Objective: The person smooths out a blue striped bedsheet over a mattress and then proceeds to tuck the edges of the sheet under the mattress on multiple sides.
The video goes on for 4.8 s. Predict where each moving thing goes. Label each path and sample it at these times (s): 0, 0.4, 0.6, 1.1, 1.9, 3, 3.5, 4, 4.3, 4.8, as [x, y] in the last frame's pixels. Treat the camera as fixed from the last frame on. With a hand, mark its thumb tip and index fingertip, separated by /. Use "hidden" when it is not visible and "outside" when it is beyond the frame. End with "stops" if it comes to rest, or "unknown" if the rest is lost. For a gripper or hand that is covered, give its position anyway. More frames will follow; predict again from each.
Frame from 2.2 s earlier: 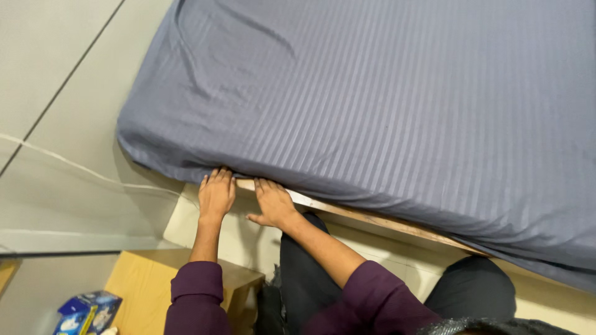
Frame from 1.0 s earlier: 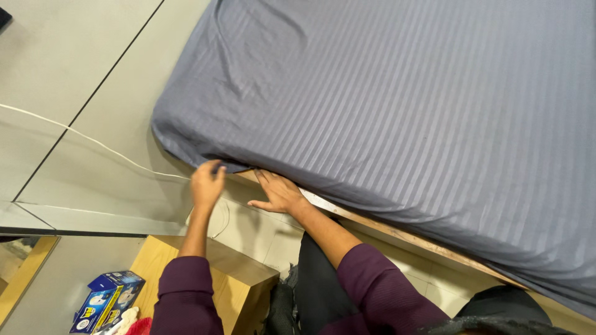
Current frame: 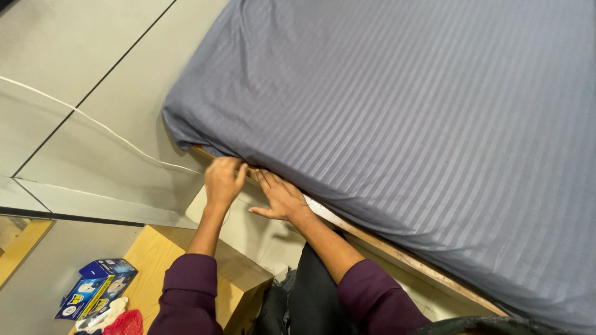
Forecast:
blue striped bedsheet: [400, 121] [400, 121] [401, 115] [395, 110] [393, 110] [393, 102] [393, 93] [388, 92] [399, 96] [413, 112]
left hand: [243, 167]/[240, 164] [255, 162]/[249, 163] [220, 165]/[216, 154] [233, 152]/[226, 149] [231, 155]/[228, 152] [192, 114]/[190, 118] [172, 104]/[195, 113] [197, 94]/[169, 92] [194, 92]/[173, 100] [285, 139]/[272, 112]
right hand: [249, 210]/[261, 169] [254, 207]/[260, 172] [254, 208]/[259, 172] [249, 212]/[257, 170] [241, 202]/[258, 162] [243, 205]/[253, 166] [240, 205]/[251, 167] [240, 203]/[252, 165] [241, 205]/[253, 165] [241, 190]/[247, 170]

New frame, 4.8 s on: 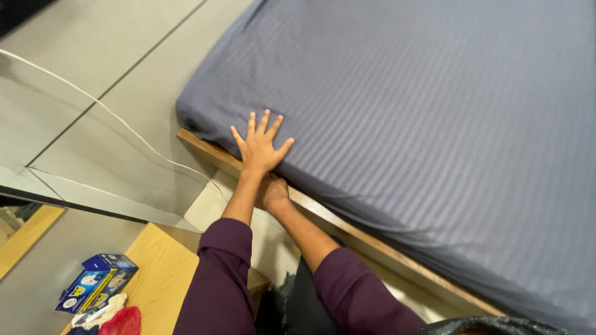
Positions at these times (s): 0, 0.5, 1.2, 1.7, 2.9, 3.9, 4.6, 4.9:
blue striped bedsheet: [414, 121] [463, 150] [471, 153] [454, 147] [484, 163] [503, 162] [500, 168] [501, 162]
left hand: [293, 142]/[282, 116] [293, 137]/[283, 114] [364, 242]/[360, 225] [369, 251]/[366, 226] [365, 249]/[367, 227] [439, 299]/[454, 275] [461, 309]/[485, 289] [453, 312]/[479, 298]
right hand: [247, 190]/[254, 172] [369, 269]/[393, 243] [357, 265]/[397, 243] [356, 268]/[392, 240] [388, 284]/[406, 253] [485, 324]/[518, 312] [486, 320]/[518, 307] [502, 329]/[518, 314]

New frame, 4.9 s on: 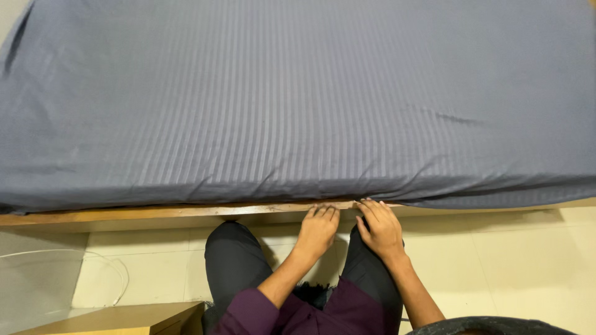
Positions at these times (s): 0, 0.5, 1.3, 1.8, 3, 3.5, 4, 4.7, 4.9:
blue striped bedsheet: [298, 102] [301, 110] [297, 106] [313, 108] [337, 105] stops
left hand: [328, 227]/[336, 206] [337, 229]/[341, 201] [311, 219]/[316, 196] [323, 222]/[327, 205] [398, 221]/[401, 199] [394, 216]/[407, 195] [403, 216]/[413, 202] [408, 217]/[421, 203] [407, 216]/[421, 199]
right hand: [357, 218]/[360, 201] [350, 229]/[363, 196] [341, 220]/[362, 196] [378, 224]/[394, 202] [413, 212]/[429, 200] [416, 213]/[429, 199] [417, 213]/[432, 193] [428, 213]/[438, 194] [440, 209]/[454, 196]

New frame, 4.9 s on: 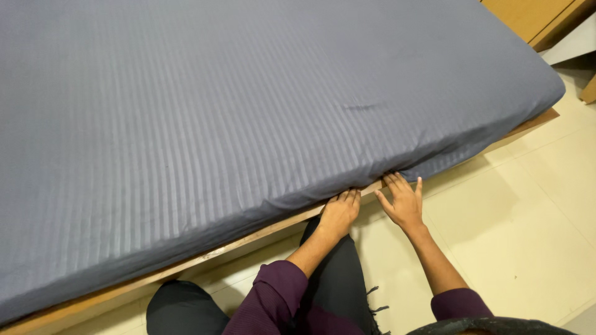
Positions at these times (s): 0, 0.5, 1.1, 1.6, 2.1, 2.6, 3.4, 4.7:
blue striped bedsheet: [250, 116] [239, 116] [247, 112] [245, 112] [257, 112] [250, 107] [240, 111] [227, 124]
left hand: [350, 210]/[357, 190] [358, 222]/[362, 190] [285, 180]/[272, 151] [283, 179]/[273, 152] [283, 180]/[273, 154] [282, 178]/[272, 153] [283, 179]/[273, 154] [290, 247]/[284, 219]
right hand: [377, 192]/[386, 176] [375, 193]/[391, 172] [386, 181]/[404, 168] [413, 188]/[406, 166] [431, 181]/[422, 160] [434, 181]/[439, 152] [425, 193]/[428, 159] [334, 217]/[331, 194]

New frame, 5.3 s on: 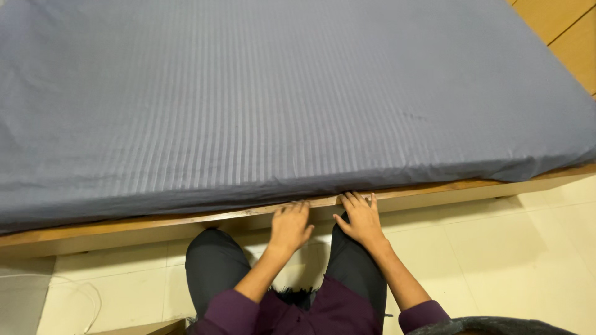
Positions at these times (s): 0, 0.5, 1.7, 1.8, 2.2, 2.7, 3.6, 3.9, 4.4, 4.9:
blue striped bedsheet: [279, 102] [275, 109] [264, 111] [264, 113] [260, 113] [266, 114] [272, 103] [280, 95] [279, 94] [271, 96]
left hand: [311, 229]/[306, 201] [282, 223]/[274, 199] [228, 221]/[221, 209] [217, 226]/[202, 210] [214, 227]/[203, 213] [184, 228]/[161, 213] [146, 237]/[125, 217] [146, 237]/[129, 227] [242, 172]/[229, 146] [244, 171]/[231, 144]
right hand: [336, 217]/[343, 194] [303, 222]/[308, 197] [267, 234]/[264, 211] [257, 238]/[254, 209] [248, 236]/[246, 205] [232, 245]/[226, 210] [265, 232]/[261, 205] [266, 233]/[257, 206] [302, 183]/[309, 155] [323, 184]/[333, 154]

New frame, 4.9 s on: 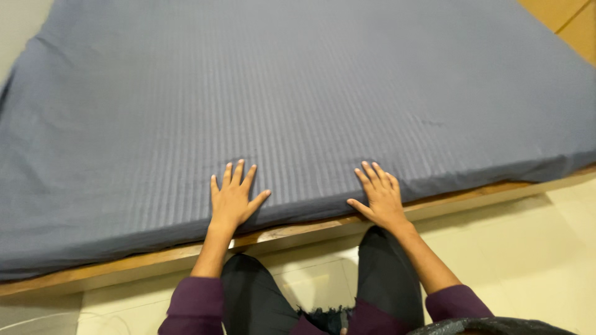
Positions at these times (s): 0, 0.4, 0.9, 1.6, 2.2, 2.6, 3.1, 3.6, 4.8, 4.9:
blue striped bedsheet: [289, 116] [278, 113] [265, 116] [296, 111] [379, 109] [385, 114] [378, 114] [364, 115] [384, 103] [386, 101]
left hand: [268, 193]/[252, 167] [289, 171]/[265, 146] [272, 170]/[255, 148] [265, 156]/[262, 155] [433, 212]/[429, 193] [433, 204]/[430, 194] [436, 212]/[428, 197] [438, 212]/[427, 191] [451, 205]/[461, 196] [450, 205]/[461, 196]
right hand: [348, 201]/[357, 169] [347, 203]/[359, 167] [350, 215]/[359, 168] [407, 169]/[407, 147] [466, 200]/[469, 186] [460, 207]/[467, 184] [462, 201]/[463, 186] [449, 213]/[451, 186] [538, 176]/[543, 169] [536, 181]/[536, 172]

